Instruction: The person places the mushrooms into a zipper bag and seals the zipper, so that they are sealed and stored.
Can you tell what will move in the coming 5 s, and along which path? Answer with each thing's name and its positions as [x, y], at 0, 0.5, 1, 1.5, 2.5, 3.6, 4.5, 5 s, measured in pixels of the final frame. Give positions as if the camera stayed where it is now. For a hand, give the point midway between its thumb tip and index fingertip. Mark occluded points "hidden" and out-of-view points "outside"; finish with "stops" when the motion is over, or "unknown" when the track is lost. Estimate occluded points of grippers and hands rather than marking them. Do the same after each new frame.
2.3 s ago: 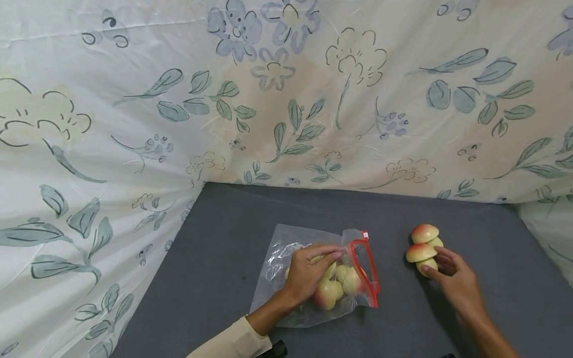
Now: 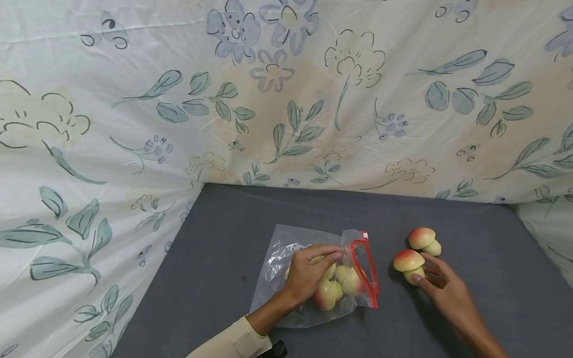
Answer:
red-capped yellow toy mushroom: [410, 266] [405, 267] [397, 270] [390, 271] [371, 268] [360, 265] [348, 269] [346, 271]
right hand: [420, 262] [413, 264] [405, 267] [397, 268] [379, 267] [372, 267] [367, 268] [369, 270]

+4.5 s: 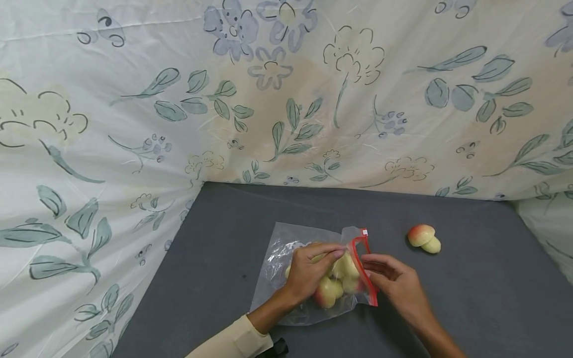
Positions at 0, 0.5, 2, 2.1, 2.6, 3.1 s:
right hand: [367, 265] [368, 268] [406, 257] [409, 257] [420, 254] [429, 251]

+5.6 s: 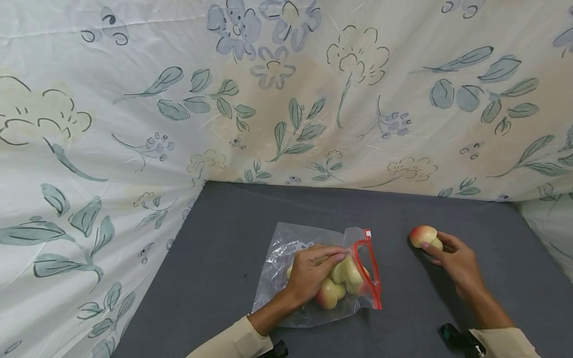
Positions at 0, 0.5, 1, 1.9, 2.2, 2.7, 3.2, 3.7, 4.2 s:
red-capped yellow toy mushroom: [426, 239] [425, 242] [420, 247] [412, 256] [408, 259] [402, 263] [394, 268] [382, 272] [373, 271]
right hand: [433, 238] [432, 242] [428, 247] [420, 257] [415, 260] [409, 263] [401, 267] [389, 270] [379, 270]

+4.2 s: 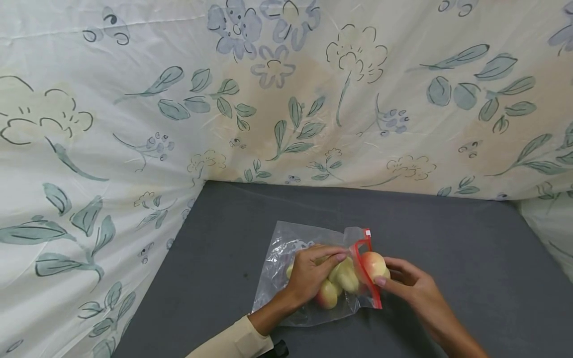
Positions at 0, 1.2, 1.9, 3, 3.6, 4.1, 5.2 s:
clear zipper bag with red seal: [318, 273] [319, 273] [318, 273] [317, 272] [317, 269] [321, 259] [312, 250]
red-capped yellow toy mushroom: [345, 274] [345, 274] [345, 274] [345, 274] [335, 273] [329, 264] [319, 257]
red-capped yellow toy mushroom: [373, 268] [366, 260] [362, 259] [354, 259] [351, 251] [343, 238] [325, 235]
left hand: [349, 256] [351, 256] [350, 256] [350, 253] [343, 243] [329, 225] [309, 209]
right hand: [379, 268] [376, 259] [374, 255] [367, 257] [392, 258] [413, 256] [427, 254]

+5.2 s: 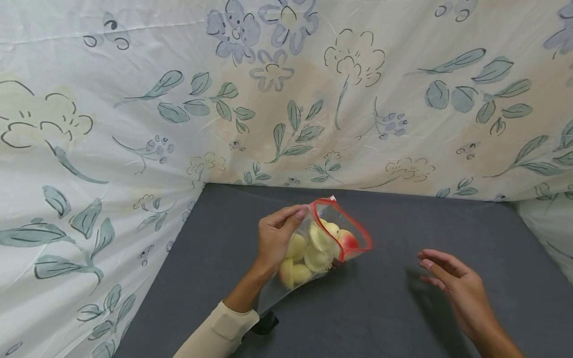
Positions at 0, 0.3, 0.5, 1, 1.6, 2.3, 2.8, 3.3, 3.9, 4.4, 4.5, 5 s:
clear zipper bag with red seal: [312, 252] [311, 253] [313, 254] [316, 256] [321, 259] [323, 261] stops
red-capped yellow toy mushroom: [318, 259] [316, 262] [314, 267] [319, 272] [326, 277] [333, 278] stops
left hand: [308, 211] [317, 217] [328, 224] [348, 237] [359, 247] [364, 252] [366, 255] [366, 258] [365, 233] [363, 211] [363, 211] [366, 216]
right hand: [425, 255] [423, 256] [421, 257] [413, 255] [398, 247] [384, 229] [377, 220] [367, 218] stops

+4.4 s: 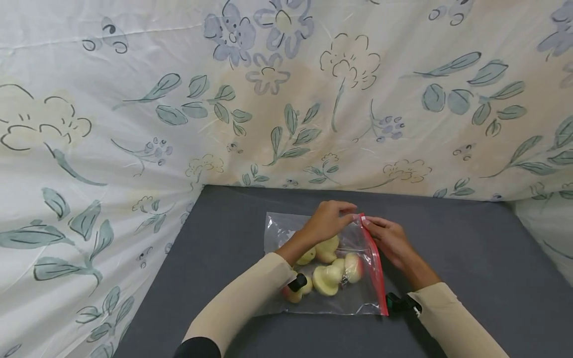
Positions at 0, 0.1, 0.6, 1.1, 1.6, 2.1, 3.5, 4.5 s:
right hand: [365, 219] [364, 219] [365, 219] [365, 220] [365, 221] [366, 224] [368, 234] [369, 244]

